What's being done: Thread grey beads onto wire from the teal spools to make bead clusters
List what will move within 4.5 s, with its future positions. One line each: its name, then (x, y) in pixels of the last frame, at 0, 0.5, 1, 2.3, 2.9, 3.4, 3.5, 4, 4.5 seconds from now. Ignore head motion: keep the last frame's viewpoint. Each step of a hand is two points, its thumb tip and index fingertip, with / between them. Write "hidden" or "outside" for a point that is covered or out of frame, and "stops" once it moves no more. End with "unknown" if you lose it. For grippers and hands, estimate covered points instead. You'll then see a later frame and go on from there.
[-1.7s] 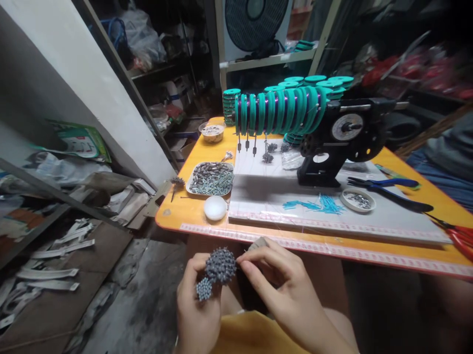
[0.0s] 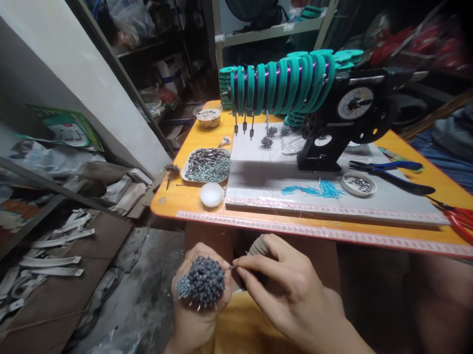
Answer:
small light blue-grey bead bundle: (183, 287) (192, 259) hidden (122, 241) hidden hidden hidden (204, 236) (203, 243)
large dark grey bead bundle: (206, 279) (206, 256) (207, 255) (145, 230) hidden hidden hidden (179, 186) (179, 186)
left hand: (227, 269)/(217, 272) (233, 257)/(215, 260) (231, 255)/(218, 263) (173, 225)/(167, 224) (201, 154)/(201, 154) (214, 150)/(205, 150) (215, 153)/(208, 152) (238, 246)/(228, 243) (241, 254)/(228, 251)
right hand: (250, 266)/(234, 267) (247, 262)/(245, 270) (246, 261)/(237, 261) (263, 263)/(258, 271) (254, 252)/(240, 254) (261, 248)/(248, 253) (262, 245)/(250, 252) (260, 258)/(257, 273) (259, 256)/(255, 266)

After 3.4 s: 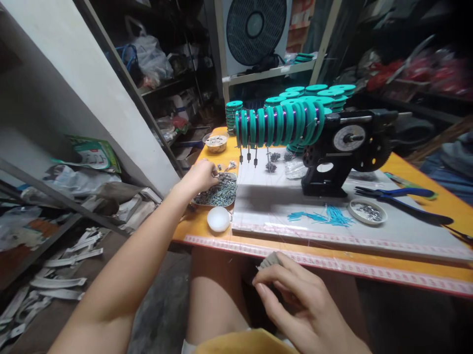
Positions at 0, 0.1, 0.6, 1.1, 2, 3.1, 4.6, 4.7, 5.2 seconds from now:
small light blue-grey bead bundle: hidden hidden (212, 264) (211, 272) (196, 292) hidden hidden (196, 287) (198, 287)
large dark grey bead bundle: (183, 195) (183, 195) (183, 195) (183, 195) (183, 195) (179, 194) hidden (213, 290) (215, 292)
wire strand with grey tube bead: hidden hidden (242, 279) (246, 283) (251, 290) hidden (245, 287) (243, 287) (241, 290)
left hand: (222, 176)/(213, 175) (222, 180)/(216, 178) (245, 278)/(236, 272) (249, 287)/(235, 281) (224, 292)/(227, 291) (182, 194)/(174, 199) unknown
right hand: (268, 280)/(256, 286) (269, 278)/(257, 285) (268, 293)/(266, 310) (266, 290)/(263, 301) (263, 296)/(244, 286) (262, 291)/(246, 301) (262, 285)/(248, 284) (261, 288)/(246, 284) (258, 294)/(242, 287)

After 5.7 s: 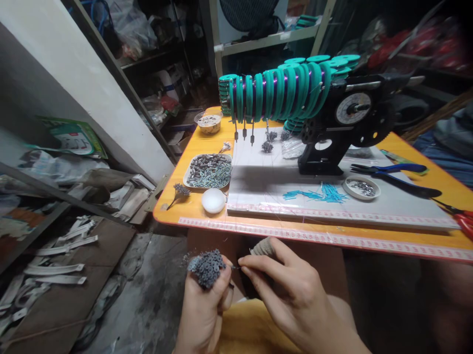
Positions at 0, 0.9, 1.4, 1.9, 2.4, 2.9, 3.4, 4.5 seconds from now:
small light blue-grey bead bundle: (194, 265) (170, 261) (154, 215) (145, 189) (216, 241) (235, 254) (220, 269) (191, 272)
large dark grey bead bundle: (210, 267) (184, 276) (161, 173) (173, 182) stops
wire strand with grey tube bead: (237, 267) hidden hidden hidden hidden hidden (240, 269) (235, 278)
left hand: (232, 265)/(218, 267) (218, 266)/(211, 267) (168, 180)/(163, 174) (158, 186)/(153, 181) (227, 246)/(228, 245) (242, 256)/(237, 262) (223, 272)/(217, 284) (204, 262)/(201, 277)
right hand: (256, 266)/(238, 261) (240, 289)/(249, 301) (242, 259)/(242, 275) (250, 252)/(238, 259) (245, 247)/(231, 247) (250, 257)/(238, 260) (253, 267)/(237, 270) (252, 277)/(249, 283)

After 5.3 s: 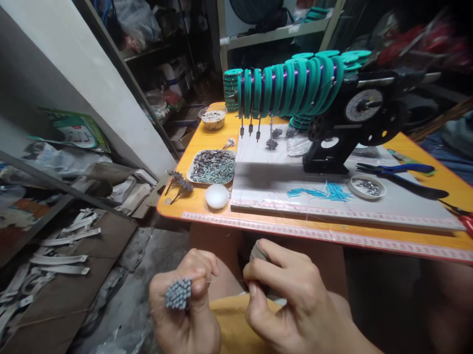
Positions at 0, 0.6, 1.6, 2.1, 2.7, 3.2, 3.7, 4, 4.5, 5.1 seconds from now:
small light blue-grey bead bundle: (178, 294) (207, 246) (166, 288) (211, 258) (239, 240) (212, 255) (204, 256) (206, 250) (198, 250) (203, 244)
wire strand with grey tube bead: (243, 264) (247, 258) (267, 168) (274, 137) (261, 136) stops
left hand: (202, 276)/(196, 284) (219, 255)/(221, 263) (176, 290)/(201, 293) (182, 304)/(190, 295) (262, 254)/(249, 254) (228, 267)/(220, 272) (214, 263)/(213, 268) (214, 258)/(216, 263) (211, 250)/(208, 254) (213, 248)/(214, 251)
right hand: (258, 278)/(254, 285) (263, 260)/(245, 250) (259, 231)/(241, 224) (277, 135)/(274, 134) (267, 294)/(258, 298) (261, 257)/(237, 242) (232, 227)/(229, 223) (224, 196)/(224, 193) (234, 199)/(240, 196) (232, 203)/(241, 200)

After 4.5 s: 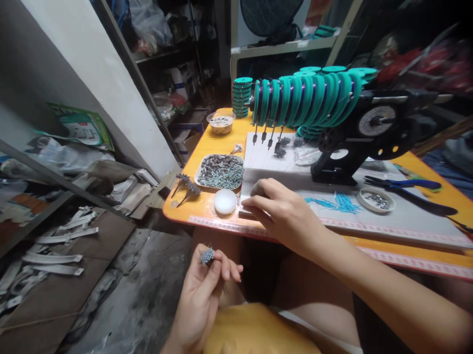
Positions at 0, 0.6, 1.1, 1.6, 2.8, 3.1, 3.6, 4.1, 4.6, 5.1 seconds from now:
small light blue-grey bead bundle: (208, 256) (212, 250) (219, 247) (219, 250) (249, 247) (243, 247) (218, 244) (240, 257) (250, 280) (254, 293)
left hand: (223, 257)/(216, 260) (224, 255)/(223, 258) (232, 251)/(228, 261) (230, 254)/(228, 265) (265, 253)/(257, 260) (256, 254)/(253, 264) (227, 246)/(228, 254) (241, 267)/(246, 294) (253, 293)/(244, 329) (251, 299)/(238, 340)
right hand: (247, 206)/(251, 202) (244, 209)/(252, 207) (254, 212)/(250, 211) (247, 208)/(247, 210) (278, 247)/(264, 247) (278, 232)/(269, 230) (242, 209)/(246, 213) (274, 248)/(262, 242) (290, 276)/(272, 265) (302, 288)/(279, 273)

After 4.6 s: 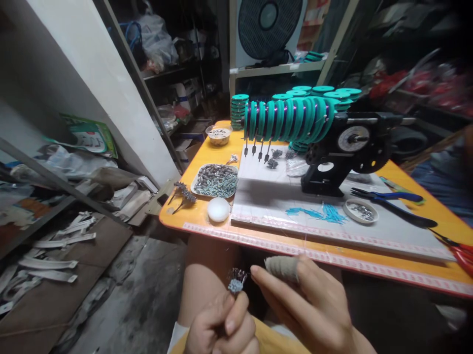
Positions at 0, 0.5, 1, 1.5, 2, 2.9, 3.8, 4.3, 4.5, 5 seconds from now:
small light blue-grey bead bundle: (236, 285) (239, 298) (232, 304) (232, 277) (233, 278) (246, 258) (220, 266) (230, 285) (234, 290) (230, 268)
left hand: (237, 297)/(227, 332) (235, 303)/(221, 344) (229, 309)/(213, 353) (236, 287)/(240, 312) (241, 289)/(246, 302) (259, 268)/(254, 281) (231, 271)/(222, 289) (237, 283)/(233, 285) (238, 286)/(238, 282) (235, 270)/(230, 275)
right hand: (271, 281)/(255, 270) (278, 290)/(259, 277) (286, 293)/(257, 281) (270, 288)/(258, 276) (267, 273)/(260, 267) (259, 263)/(255, 269) (270, 276)/(258, 280) (273, 272)/(261, 279) (272, 273)/(260, 281) (257, 267)/(244, 266)

